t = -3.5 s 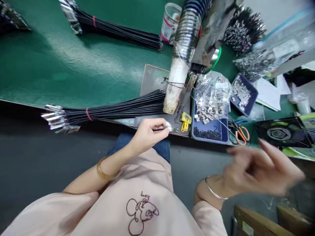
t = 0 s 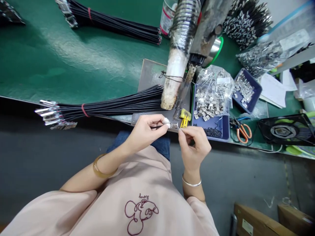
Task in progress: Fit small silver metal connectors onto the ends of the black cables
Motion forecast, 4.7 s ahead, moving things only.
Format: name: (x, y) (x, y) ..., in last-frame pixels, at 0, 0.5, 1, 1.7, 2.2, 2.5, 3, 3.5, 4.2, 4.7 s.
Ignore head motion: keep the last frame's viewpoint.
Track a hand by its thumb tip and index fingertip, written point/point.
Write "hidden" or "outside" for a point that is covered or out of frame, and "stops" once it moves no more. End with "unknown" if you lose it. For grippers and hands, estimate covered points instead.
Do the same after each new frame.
thin solder wire: (178, 127) hidden hidden hidden hidden hidden hidden (212, 143) hidden hidden
left hand: (169, 125)/(168, 130) (170, 123)/(169, 127) (170, 122)/(169, 126) (170, 122)/(169, 125) (170, 122)/(169, 127) (170, 122)/(169, 128) (169, 124)/(168, 130) (162, 137)/(162, 140) (159, 120)/(162, 122) (167, 127)/(167, 133)
right hand: (181, 131)/(178, 132) (176, 128)/(175, 129) (176, 126)/(175, 126) (176, 124)/(176, 126) (176, 124)/(176, 126) (177, 125)/(178, 127) (175, 128)/(176, 130) (211, 150)/(213, 141) (208, 120)/(210, 124) (179, 131)/(176, 130)

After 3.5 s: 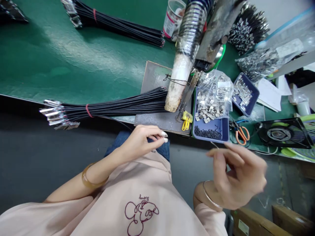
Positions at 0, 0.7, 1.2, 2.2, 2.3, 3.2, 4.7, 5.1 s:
small silver connector: hidden hidden (178, 129) (191, 127) (190, 127) (178, 129) (178, 123) (177, 126)
left hand: (165, 138)/(165, 141) (163, 122)/(165, 123) (170, 129)/(170, 135) (168, 130)/(167, 139) (167, 130)/(169, 135) (172, 131)/(169, 135) (172, 124)/(170, 131) (169, 127)/(171, 132)
right hand: (213, 152)/(216, 143) (209, 122)/(211, 126) (182, 132)/(180, 132) (197, 135)/(197, 131) (199, 137)/(199, 133) (180, 138)/(182, 139) (177, 132)/(176, 135) (179, 129)/(179, 131)

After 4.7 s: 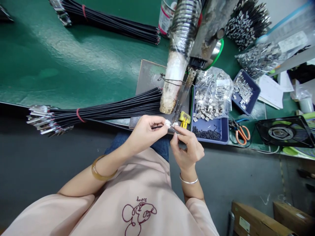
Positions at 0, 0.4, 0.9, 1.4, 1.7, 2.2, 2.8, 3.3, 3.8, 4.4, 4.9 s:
small silver connector: (175, 125) (173, 128) (174, 126) (174, 126) (174, 127) (174, 127) (174, 125) (174, 129) (173, 126) (175, 132) (175, 137)
left hand: (168, 126)/(167, 133) (165, 130)/(167, 135) (165, 127)/(166, 133) (166, 125)/(167, 131) (167, 124)/(169, 129) (166, 128)/(167, 134) (166, 125)/(167, 131) (168, 129)/(168, 136) (166, 126)/(168, 133) (168, 131)/(169, 138) (167, 138)/(167, 143)
right hand: (174, 134)/(173, 138) (176, 132)/(175, 134) (175, 131)/(174, 134) (175, 130)/(174, 133) (175, 129)/(175, 131) (176, 134)/(174, 137) (175, 129)/(173, 132) (175, 134)/(174, 136) (175, 128)/(173, 131) (179, 130)/(180, 131) (179, 131)/(180, 135)

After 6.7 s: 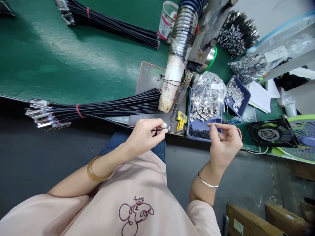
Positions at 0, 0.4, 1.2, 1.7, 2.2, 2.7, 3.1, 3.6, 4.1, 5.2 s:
small silver connector: hidden (170, 131) (168, 132) (169, 129) (172, 124) (171, 129) hidden hidden hidden hidden
thin solder wire: (213, 125) hidden hidden hidden hidden (193, 135) hidden hidden hidden hidden
left hand: (163, 130)/(162, 134) (164, 132)/(162, 135) (165, 133)/(163, 135) (166, 129)/(166, 133) (166, 124)/(167, 126) (164, 129)/(164, 133) (159, 132)/(160, 136) (158, 118)/(159, 122) (162, 130)/(161, 134) (164, 132)/(161, 136)
right hand: (212, 125)/(212, 127) (175, 129)/(171, 131) (173, 133)/(174, 134) (173, 134)/(174, 133) (175, 127)/(176, 128) (195, 136)/(198, 135) (201, 128)/(203, 132) (194, 125)/(197, 128) (176, 134)/(174, 132) (180, 136)/(179, 134)

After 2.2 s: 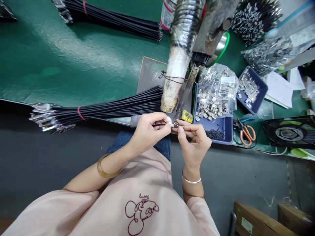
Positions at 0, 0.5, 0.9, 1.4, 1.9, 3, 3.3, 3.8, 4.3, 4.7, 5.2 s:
small silver connector: hidden hidden hidden hidden (177, 130) (174, 130) (176, 128) (176, 123) (176, 123) (175, 127) (175, 126)
thin solder wire: hidden (199, 138) hidden hidden hidden hidden (177, 133) (176, 129) (174, 129) hidden hidden
left hand: (169, 126)/(170, 127) (167, 130)/(167, 135) (162, 134)/(163, 137) (160, 118)/(162, 122) (165, 132)/(164, 136) (167, 134)/(164, 138) (168, 130)/(165, 134) (168, 125)/(168, 130) (169, 125)/(163, 133) (169, 128)/(170, 135) (169, 127)/(170, 132)
right hand: (178, 128)/(180, 130) (201, 139)/(204, 139) (208, 128)/(211, 133) (200, 124)/(204, 128) (180, 136)/(178, 135) (184, 138)/(183, 137) (178, 138)/(177, 137) (175, 131)/(175, 136) (173, 133)/(172, 136) (177, 132)/(177, 133) (177, 131)/(175, 132)

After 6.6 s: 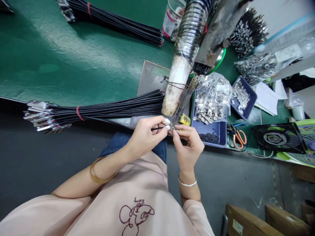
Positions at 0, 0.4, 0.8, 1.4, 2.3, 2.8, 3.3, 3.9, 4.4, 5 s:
small silver connector: (172, 128) (173, 128) (173, 129) (170, 133) (171, 134) (172, 134) (171, 133) (171, 133) (171, 138) (174, 134)
left hand: (168, 128)/(170, 129) (167, 129)/(169, 130) (167, 129)/(170, 130) (165, 134)/(164, 137) (162, 137)/(161, 143) (165, 135)/(161, 137) (164, 138)/(161, 141) (164, 137)/(161, 141) (165, 139)/(163, 144) (167, 133)/(165, 139)
right hand: (174, 132)/(174, 133) (174, 132)/(173, 133) (174, 132)/(173, 133) (169, 136)/(170, 135) (198, 131)/(198, 132) (180, 137)/(179, 136) (176, 135)/(174, 139) (174, 136)/(170, 139) (174, 136)/(172, 135) (184, 139)/(184, 137)

